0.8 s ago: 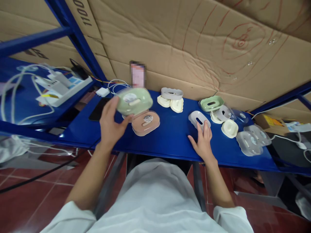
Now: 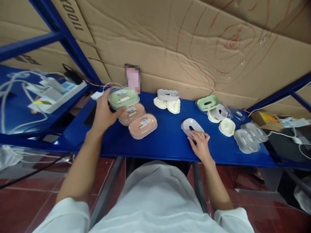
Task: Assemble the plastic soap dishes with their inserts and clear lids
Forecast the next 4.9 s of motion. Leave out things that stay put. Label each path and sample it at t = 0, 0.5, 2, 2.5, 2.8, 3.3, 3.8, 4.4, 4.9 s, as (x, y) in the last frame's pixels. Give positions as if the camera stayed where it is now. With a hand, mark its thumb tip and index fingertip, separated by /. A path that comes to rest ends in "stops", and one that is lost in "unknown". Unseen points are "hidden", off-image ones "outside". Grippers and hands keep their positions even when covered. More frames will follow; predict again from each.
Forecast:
lavender soap dish: (192, 128) (181, 131) (177, 133) (175, 128) (175, 128) (170, 136) stops
cream insert tray: (173, 106) (173, 106) (191, 135) (177, 137) (175, 137) (170, 137) (169, 136) (169, 136) hidden
clear plastic lid: hidden hidden (169, 103) (169, 103) (169, 103) (169, 103) (174, 107) (192, 127) (169, 134)
cream insert tray: (160, 103) (160, 103) (160, 103) (160, 103) (160, 103) (160, 103) (168, 99) (175, 106) (175, 106)
left hand: (129, 109)/(109, 91) (133, 119)/(130, 108) (174, 143)/(177, 138) (172, 137)/(176, 134) (169, 137)/(173, 132) (165, 146)/(169, 141) (164, 146)/(169, 142) (163, 145)/(167, 139) (164, 145)/(165, 133)
right hand: (189, 137)/(186, 131) (180, 119)/(177, 118) (198, 140)/(197, 131) (180, 143)/(179, 134) (176, 140)/(175, 133) (178, 136)/(172, 133) (175, 109)/(177, 106) (191, 138)/(192, 128) (175, 147)/(169, 138)

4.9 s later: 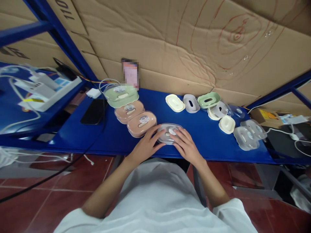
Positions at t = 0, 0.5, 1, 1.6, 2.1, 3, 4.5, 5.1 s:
lavender soap dish: (169, 135) (177, 126) (152, 103) stops
clear plastic lid: (170, 132) (177, 124) (153, 101) stops
lavender soap dish: (191, 103) (191, 103) (191, 103) (191, 103) (193, 111) (190, 117) (171, 137) (170, 137)
cream insert tray: (175, 103) (175, 103) (172, 100) (172, 129) (172, 123) (174, 132) (171, 138) (171, 137)
clear plastic lid: hidden hidden hidden hidden hidden hidden (202, 110) (192, 120)
left hand: (164, 143)/(166, 131) (164, 143)/(167, 132) (163, 143)/(166, 137) (164, 143)/(170, 133) (163, 143)/(169, 133) (168, 143)/(173, 142) (163, 147)/(167, 143) (164, 147)/(167, 143)
right hand: (175, 145)/(169, 136) (179, 136)/(176, 126) (173, 110)/(171, 102) (183, 132)/(177, 129) (194, 120)/(195, 115) (192, 127)/(194, 119) (204, 113)/(205, 108) (206, 121)/(206, 116)

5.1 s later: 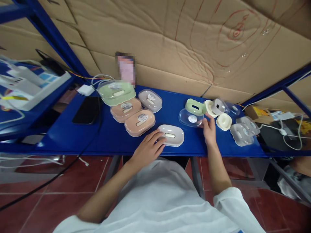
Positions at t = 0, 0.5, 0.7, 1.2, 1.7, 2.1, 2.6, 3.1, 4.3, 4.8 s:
lavender soap dish: (171, 135) (172, 136) (170, 136) (169, 136) (171, 136) (179, 114) (173, 97) stops
clear plastic lid: (191, 118) (188, 127) (171, 134) (170, 134) (172, 134) (180, 112) (174, 94) stops
green soap dish: (195, 107) (195, 107) (195, 107) (195, 107) (195, 107) (195, 107) (192, 123) (176, 138) (170, 127) (172, 132)
cream insert tray: (224, 122) (224, 122) (224, 122) (224, 122) (224, 122) (224, 122) (224, 122) (224, 122) (171, 138) (172, 132)
left hand: (163, 145)/(166, 141) (163, 145)/(166, 135) (163, 145)/(166, 131) (162, 144)/(165, 134) (163, 144)/(165, 133) (162, 144)/(166, 135) (162, 144)/(168, 136) (164, 148)/(169, 143) (164, 143)/(166, 135) (163, 144)/(167, 138)
right hand: (204, 118)/(204, 114) (195, 135)/(192, 126) (182, 146)/(176, 135) (177, 146)/(171, 136) (177, 148)/(173, 138) (181, 123)/(182, 111) (190, 130)/(187, 126) (193, 121)/(192, 115) (179, 136)/(175, 127) (200, 125)/(196, 117)

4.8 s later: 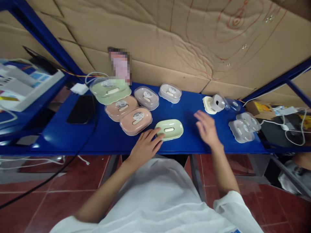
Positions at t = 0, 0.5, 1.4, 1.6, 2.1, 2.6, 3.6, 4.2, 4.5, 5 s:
green soap dish: (169, 129) (169, 128) (167, 132) (167, 133) (174, 114) (170, 106) stops
clear plastic lid: (220, 102) (222, 101) (169, 130) (168, 130) (176, 112) (171, 103) stops
lavender soap dish: (217, 104) (217, 104) (217, 104) (217, 104) (217, 104) (206, 108) (188, 126) (188, 124) (165, 134) (167, 134)
cream insert tray: (209, 106) (209, 106) (209, 106) (209, 106) (209, 106) (201, 111) (166, 137) (166, 138) (164, 137) (167, 134)
left hand: (161, 142)/(164, 136) (160, 141)/(164, 135) (160, 141)/(160, 130) (160, 141)/(160, 131) (159, 140)/(161, 129) (159, 141)/(162, 131) (161, 145)/(166, 134) (161, 145)/(166, 134) (161, 145)/(167, 139) (161, 144)/(166, 140)
right hand: (198, 122)/(194, 114) (219, 101)/(222, 100) (173, 145)/(170, 133) (173, 144)/(169, 133) (178, 127)/(177, 114) (203, 115)/(206, 110) (196, 138)/(194, 135) (196, 133)/(193, 129) (170, 149)/(164, 142) (220, 105)/(232, 102)

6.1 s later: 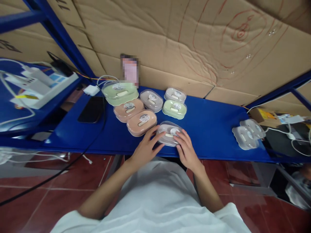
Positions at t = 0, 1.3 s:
right hand: (179, 146)/(174, 136) (235, 137)/(249, 133)

